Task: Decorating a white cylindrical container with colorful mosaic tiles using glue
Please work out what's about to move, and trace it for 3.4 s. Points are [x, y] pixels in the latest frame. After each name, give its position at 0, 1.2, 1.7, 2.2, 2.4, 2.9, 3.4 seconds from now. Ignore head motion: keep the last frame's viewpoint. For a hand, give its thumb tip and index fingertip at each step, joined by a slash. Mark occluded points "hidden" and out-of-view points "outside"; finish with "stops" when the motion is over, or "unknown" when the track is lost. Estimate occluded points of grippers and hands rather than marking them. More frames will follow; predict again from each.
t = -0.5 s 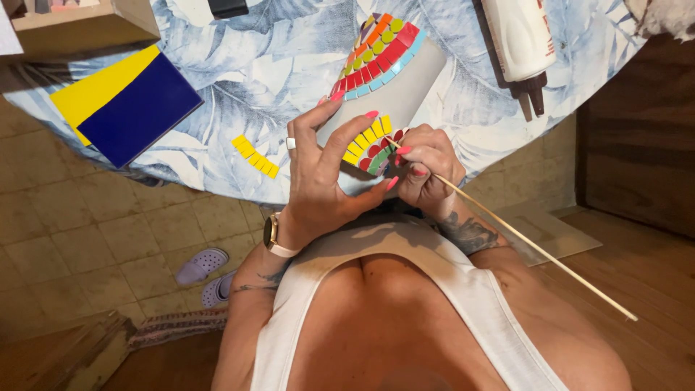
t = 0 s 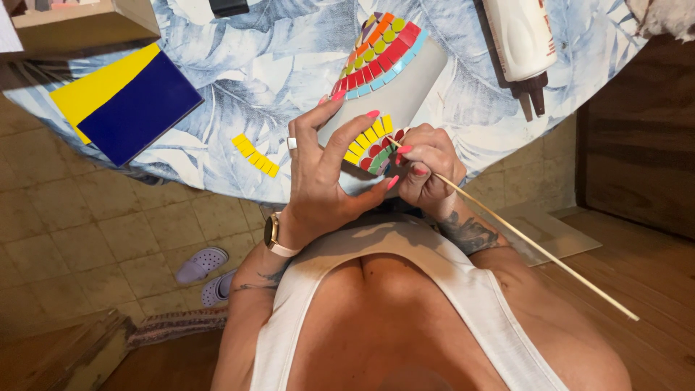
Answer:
long wooden skewer: [513, 228] [548, 196] [539, 201] [539, 203] [538, 203] [537, 201] [532, 197]
left hand: [399, 180]/[372, 118] [398, 184]/[369, 118] [395, 176]/[367, 129] [395, 177]/[370, 129] [395, 177]/[369, 129] [392, 178]/[364, 129] [394, 179]/[356, 141]

